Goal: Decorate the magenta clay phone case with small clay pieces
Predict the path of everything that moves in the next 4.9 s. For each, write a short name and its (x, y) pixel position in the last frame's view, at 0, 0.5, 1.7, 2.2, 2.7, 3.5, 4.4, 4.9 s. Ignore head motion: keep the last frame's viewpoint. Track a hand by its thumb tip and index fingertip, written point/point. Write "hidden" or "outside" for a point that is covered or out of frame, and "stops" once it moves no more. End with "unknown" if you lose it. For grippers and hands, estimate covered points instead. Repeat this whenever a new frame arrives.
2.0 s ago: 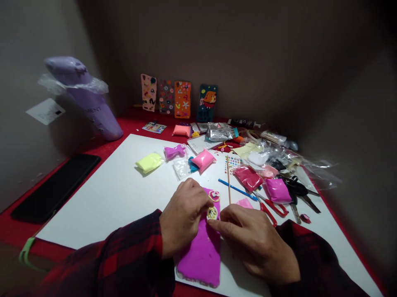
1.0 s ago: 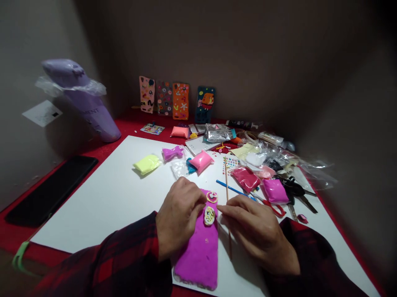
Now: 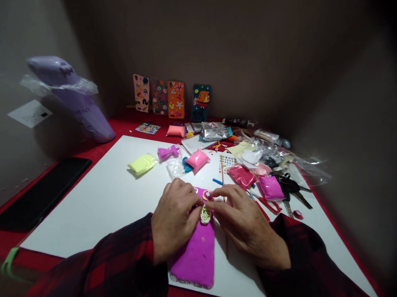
blue sculpting tool: (218, 181) (218, 181) (218, 181) (218, 181) (218, 181) (218, 181) (227, 188) (262, 197)
left hand: (200, 204)/(202, 211) (203, 203)/(202, 211) (200, 208)/(200, 214) (202, 203)/(200, 211) (204, 204)/(202, 212) (195, 196)/(196, 200) (189, 201)/(186, 208) (192, 207)/(195, 211)
right hand: (220, 212)/(205, 205) (219, 213)/(205, 205) (220, 213)/(204, 205) (221, 212)/(207, 208) (222, 212)/(208, 207) (245, 192)/(241, 194) (243, 190)/(240, 195) (268, 194)/(259, 198)

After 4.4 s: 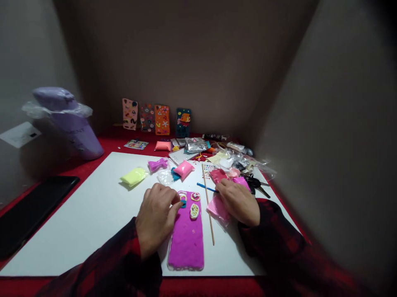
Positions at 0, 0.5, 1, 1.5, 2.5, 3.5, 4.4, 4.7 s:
blue sculpting tool: (210, 189) (234, 191) (220, 175) (214, 187) (208, 195) (210, 193) (224, 182) (225, 183)
left hand: (180, 201)/(178, 208) (183, 206)/(185, 210) (188, 207)/(189, 214) (191, 210)/(192, 216) (192, 211)/(194, 215) (190, 210)/(194, 213) (191, 209)/(193, 214) (188, 204)/(190, 207)
right hand: (222, 190)/(220, 195) (239, 190)/(234, 194) (215, 188)/(212, 188) (204, 198)/(203, 198) (206, 204)/(198, 203) (204, 203)/(200, 201) (217, 191)/(212, 189) (230, 190)/(223, 189)

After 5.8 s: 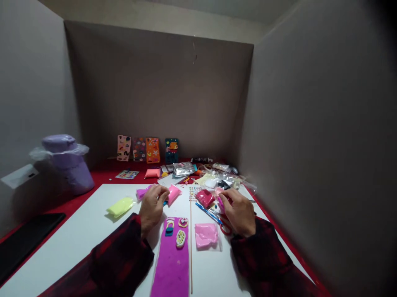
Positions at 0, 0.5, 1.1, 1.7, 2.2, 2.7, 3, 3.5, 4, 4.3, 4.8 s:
clear plastic bag of white clay: (212, 183) (218, 180) (212, 178) (191, 203) (191, 214) (193, 217) (191, 220) (191, 215) (220, 180) (218, 186) (208, 190)
left hand: (167, 191)/(168, 197) (166, 192)/(167, 200) (168, 191)/(167, 201) (169, 197)/(175, 192) (181, 206)/(184, 214) (188, 216)/(187, 213) (187, 214)/(183, 220) (183, 212)/(182, 219) (171, 196)/(170, 211) (177, 205)/(179, 205) (179, 199)/(180, 213)
right hand: (222, 193)/(220, 197) (214, 182)/(221, 190) (221, 181)/(222, 184) (208, 203)/(204, 201) (206, 212)/(199, 211) (206, 214)/(199, 212) (204, 219)/(198, 215) (198, 215)/(194, 214) (225, 187)/(227, 183) (222, 184)/(223, 182) (208, 199)/(204, 193)

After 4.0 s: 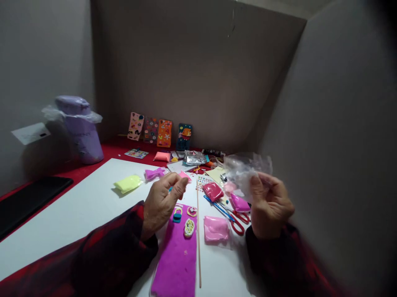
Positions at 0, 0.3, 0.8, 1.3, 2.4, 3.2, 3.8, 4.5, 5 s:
clear plastic bag of white clay: (245, 172) (236, 179) (230, 180) stops
left hand: (187, 179)/(183, 195) (192, 191)/(193, 191) (195, 184)/(193, 200) (207, 199)/(198, 224) (206, 203)/(202, 215) (197, 199)/(200, 198) (207, 210)/(210, 212) (203, 206)/(203, 210) (205, 205)/(204, 208)
right hand: (250, 180)/(252, 176) (241, 177)/(242, 176) (226, 190)/(222, 183) (205, 212)/(203, 209) (214, 210)/(212, 213) (210, 206)/(209, 213) (208, 207)/(206, 219) (208, 209)/(205, 210) (208, 210)/(206, 215)

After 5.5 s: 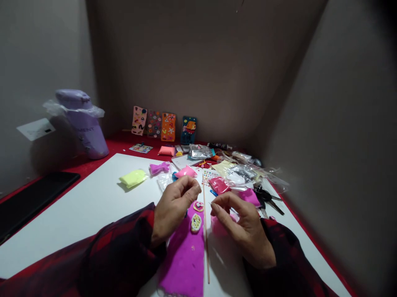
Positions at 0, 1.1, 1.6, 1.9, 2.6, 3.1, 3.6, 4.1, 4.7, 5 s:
left hand: (203, 186)/(198, 196) (190, 188)/(191, 190) (192, 200)/(193, 197) (206, 191)/(199, 201) (213, 198)/(203, 208) (214, 199)/(204, 211) (211, 196)/(202, 207) (211, 195)/(204, 209) (210, 192)/(205, 207) (212, 195)/(205, 206)
right hand: (215, 206)/(214, 213) (214, 206)/(213, 212) (214, 206)/(212, 211) (215, 206)/(213, 211) (216, 207)/(213, 210) (215, 208)/(213, 210) (215, 207)/(212, 206) (215, 206)/(212, 208) (214, 205)/(210, 205) (215, 204)/(210, 204)

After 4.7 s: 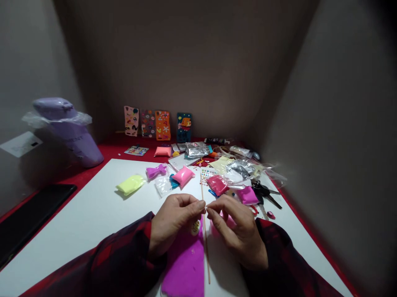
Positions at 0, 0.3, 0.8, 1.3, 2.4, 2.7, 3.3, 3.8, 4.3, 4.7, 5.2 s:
left hand: (207, 200)/(202, 215) (208, 203)/(202, 214) (206, 202)/(201, 210) (206, 199)/(200, 212) (206, 202)/(201, 215) (207, 202)/(201, 210) (205, 199)/(200, 211) (192, 197)/(196, 202) (192, 207)/(196, 212) (186, 216)/(193, 218) (187, 219)/(193, 223)
right hand: (211, 212)/(207, 213) (212, 212)/(206, 212) (214, 214)/(205, 208) (213, 214)/(204, 206) (210, 212)/(205, 211) (213, 212)/(208, 208) (211, 212)/(207, 211) (205, 217)/(202, 220) (202, 219)/(200, 222) (201, 221)/(198, 224) (201, 223)/(197, 225)

